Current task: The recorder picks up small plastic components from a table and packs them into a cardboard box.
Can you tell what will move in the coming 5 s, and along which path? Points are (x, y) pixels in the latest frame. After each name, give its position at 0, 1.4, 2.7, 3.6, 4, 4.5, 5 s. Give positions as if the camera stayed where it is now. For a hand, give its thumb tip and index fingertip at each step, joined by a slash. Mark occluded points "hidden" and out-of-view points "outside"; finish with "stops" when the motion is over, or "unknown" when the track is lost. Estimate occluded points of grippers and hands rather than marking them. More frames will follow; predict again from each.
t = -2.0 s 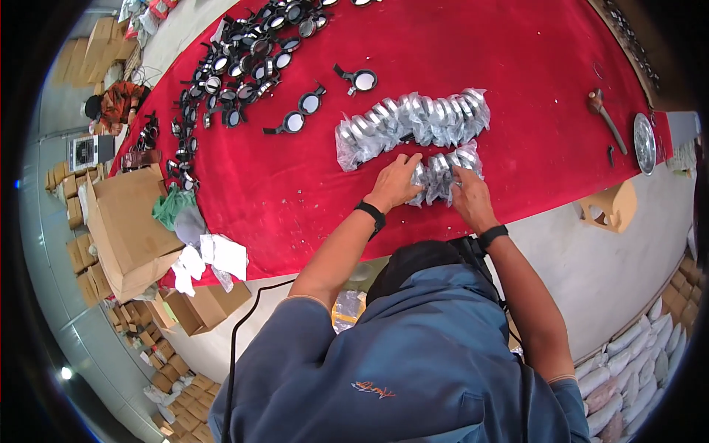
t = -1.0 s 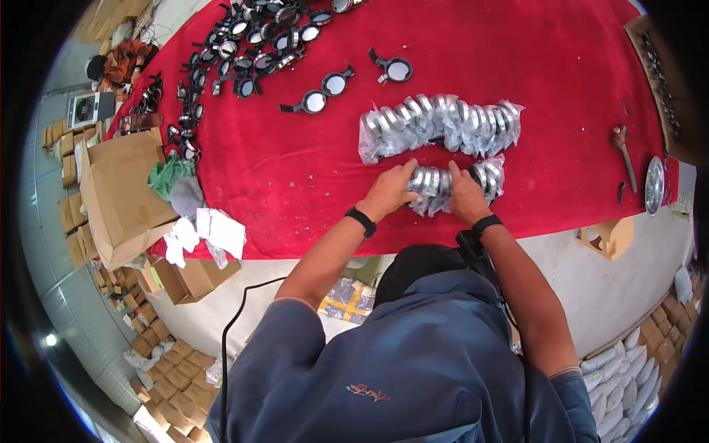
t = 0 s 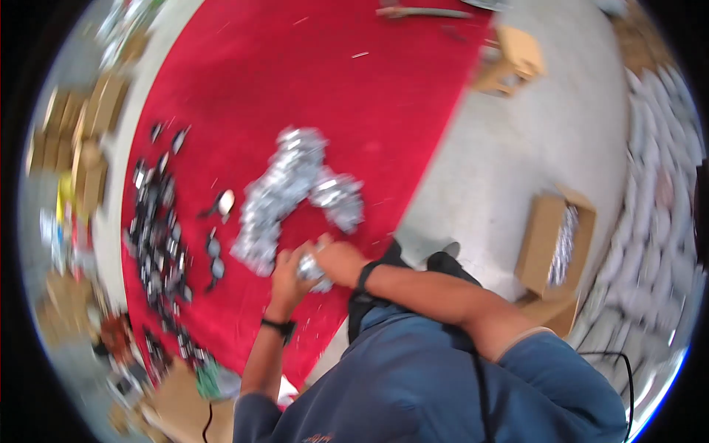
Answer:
short stack of bagged silver parts: (312, 269) (586, 251) (562, 217) hidden hidden hidden hidden
left hand: (321, 276)/(309, 244) (581, 246)/(591, 247) (557, 216)/(563, 215) (545, 251)/(542, 243) (481, 272)/(475, 262) (423, 301)/(410, 296) (340, 304)/(317, 308)
right hand: (324, 259)/(314, 241) (580, 255)/(591, 253) (551, 239)/(556, 238) (538, 311)/(534, 312) (543, 277)/(541, 275) (522, 231)/(522, 231) (490, 184)/(487, 184)

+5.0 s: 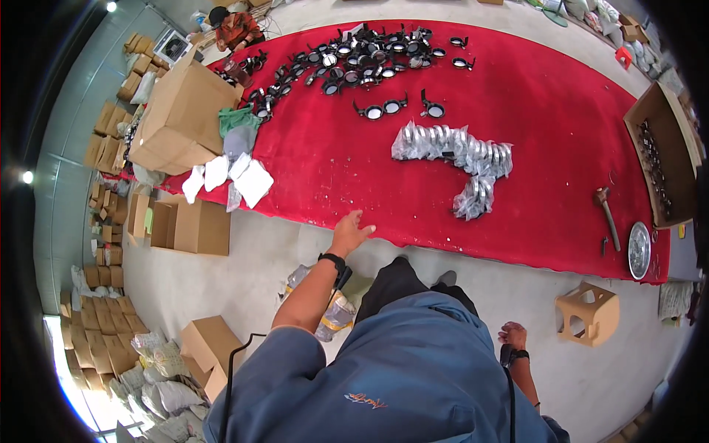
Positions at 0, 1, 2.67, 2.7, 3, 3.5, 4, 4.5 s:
long stack of bagged silver parts: (429, 143) (435, 146) (430, 156) (432, 156) (427, 143) (429, 151) (423, 152) (418, 154)
left hand: (376, 228)/(362, 209) (419, 157)/(417, 131) (451, 160)/(452, 141) (451, 160)/(452, 141) (470, 163)/(472, 138) (458, 164)/(459, 147) (443, 164)/(446, 141) (401, 168)/(413, 140)
right hand: (506, 327)/(505, 325) (455, 352)/(450, 353) (451, 339)/(447, 340) (451, 338)/(447, 340) (456, 334)/(453, 336) (484, 293)/(485, 295) (453, 172)/(455, 143) (430, 173)/(427, 144)

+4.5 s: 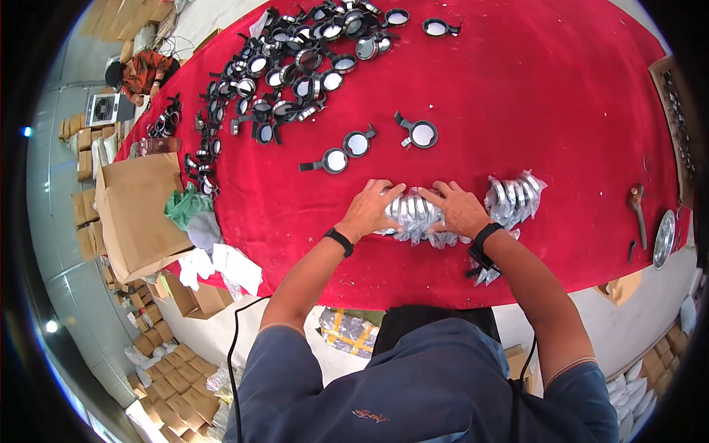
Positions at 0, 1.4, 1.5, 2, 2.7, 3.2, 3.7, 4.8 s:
long stack of bagged silver parts: (414, 215) (405, 283) (412, 296) (488, 404) outside (476, 432) (469, 398) (467, 396)
left hand: (396, 230)/(401, 184) (388, 280)/(411, 256) (392, 288)/(421, 268) (480, 368)/(504, 370) (478, 423)/(483, 427) (477, 418)/(478, 422) (471, 386)/(470, 391) (469, 381)/(471, 385)
right hand: (435, 229)/(422, 187) (413, 286)/(421, 259) (416, 296)/(429, 272) (479, 378)/(498, 376) (465, 428)/(477, 430) (466, 422)/(474, 425) (459, 391)/(467, 393) (454, 401)/(460, 402)

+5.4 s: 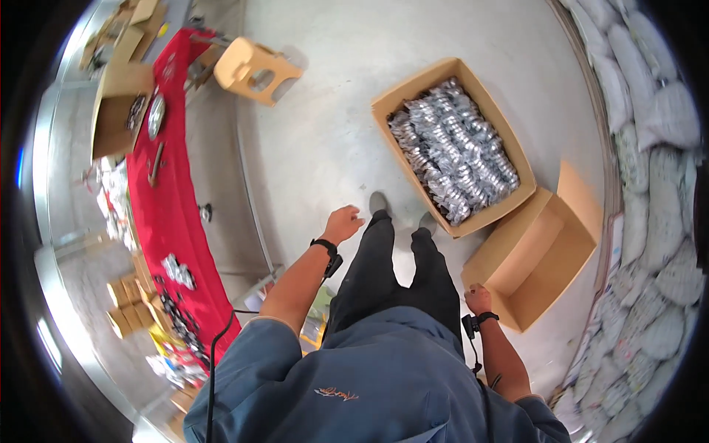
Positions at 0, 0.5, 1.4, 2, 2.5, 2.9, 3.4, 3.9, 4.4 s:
small bundle of bagged silver parts: (184, 278) (184, 278) (184, 278) (184, 278) (183, 275) (186, 271) (193, 271) (199, 285) (199, 289)
left hand: (365, 222)/(358, 212) (358, 303)/(354, 302) (289, 311)/(293, 310) (229, 297)/(231, 297) (193, 271)/(183, 272) (195, 268)/(187, 268) (198, 271)/(195, 274) (203, 287)/(197, 287) (184, 269)/(178, 267)
right hand: (466, 292)/(470, 287) (478, 225)/(481, 222) (350, 212)/(358, 204) (246, 190)/(251, 187) (257, 223)/(263, 220) (216, 228)/(217, 223) (199, 262)/(195, 260) (207, 279)/(204, 277) (202, 272)/(199, 271)

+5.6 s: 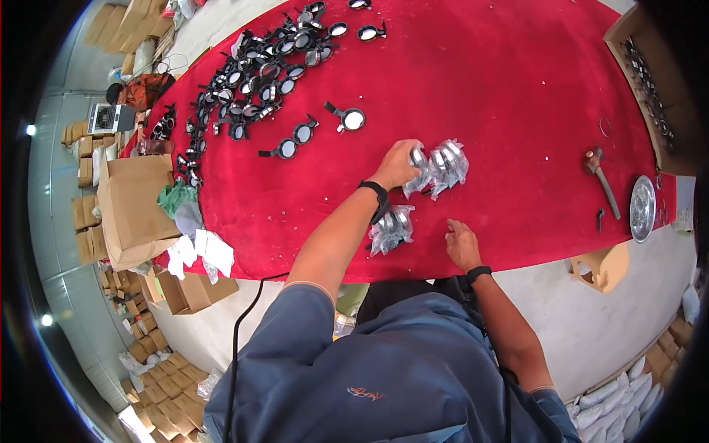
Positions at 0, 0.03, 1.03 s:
thin bundle of bagged silver parts: (417, 168) (416, 169) (405, 156)
right hand: (449, 235)/(449, 220) (447, 231)/(447, 216) (416, 170)/(416, 141)

